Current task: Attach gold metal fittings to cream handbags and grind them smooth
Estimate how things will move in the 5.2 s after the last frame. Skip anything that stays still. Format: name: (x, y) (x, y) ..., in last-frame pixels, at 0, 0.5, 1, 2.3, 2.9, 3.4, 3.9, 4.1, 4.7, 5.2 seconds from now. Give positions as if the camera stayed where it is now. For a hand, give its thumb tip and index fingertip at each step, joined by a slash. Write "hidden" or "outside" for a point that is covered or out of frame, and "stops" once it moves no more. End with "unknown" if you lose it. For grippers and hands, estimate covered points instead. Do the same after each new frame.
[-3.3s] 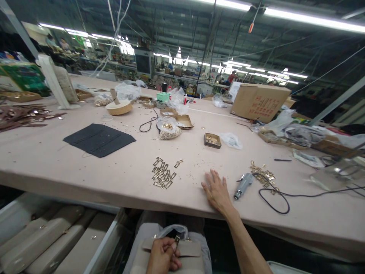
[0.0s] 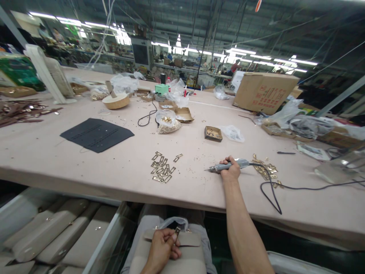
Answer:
grey corded rotary tool: (229, 165) (230, 166) (230, 166) (203, 221) (197, 224) (196, 225) (195, 226) (225, 204) (231, 166) (230, 166)
left hand: (180, 231)/(178, 239) (180, 232)/(178, 239) (180, 232)/(179, 239) (180, 232)/(179, 242) (180, 234)/(179, 243) (179, 236)/(178, 246) (179, 234)/(178, 245) (178, 233)/(178, 241) (177, 231)/(176, 240) (177, 229)/(178, 236)
right hand: (230, 155)/(231, 160) (230, 155)/(231, 160) (232, 154)/(232, 160) (192, 211)/(196, 211) (184, 216)/(187, 216) unknown

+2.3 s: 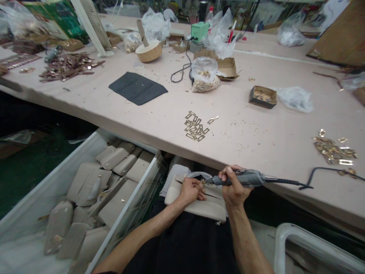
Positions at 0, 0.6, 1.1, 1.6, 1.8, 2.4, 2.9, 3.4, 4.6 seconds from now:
grey corded rotary tool: (240, 179) (231, 180) (232, 180) (233, 180) (280, 170) (282, 137) (280, 136) (279, 136) (232, 182)
right hand: (227, 168)/(231, 169) (217, 171)/(221, 171) unknown

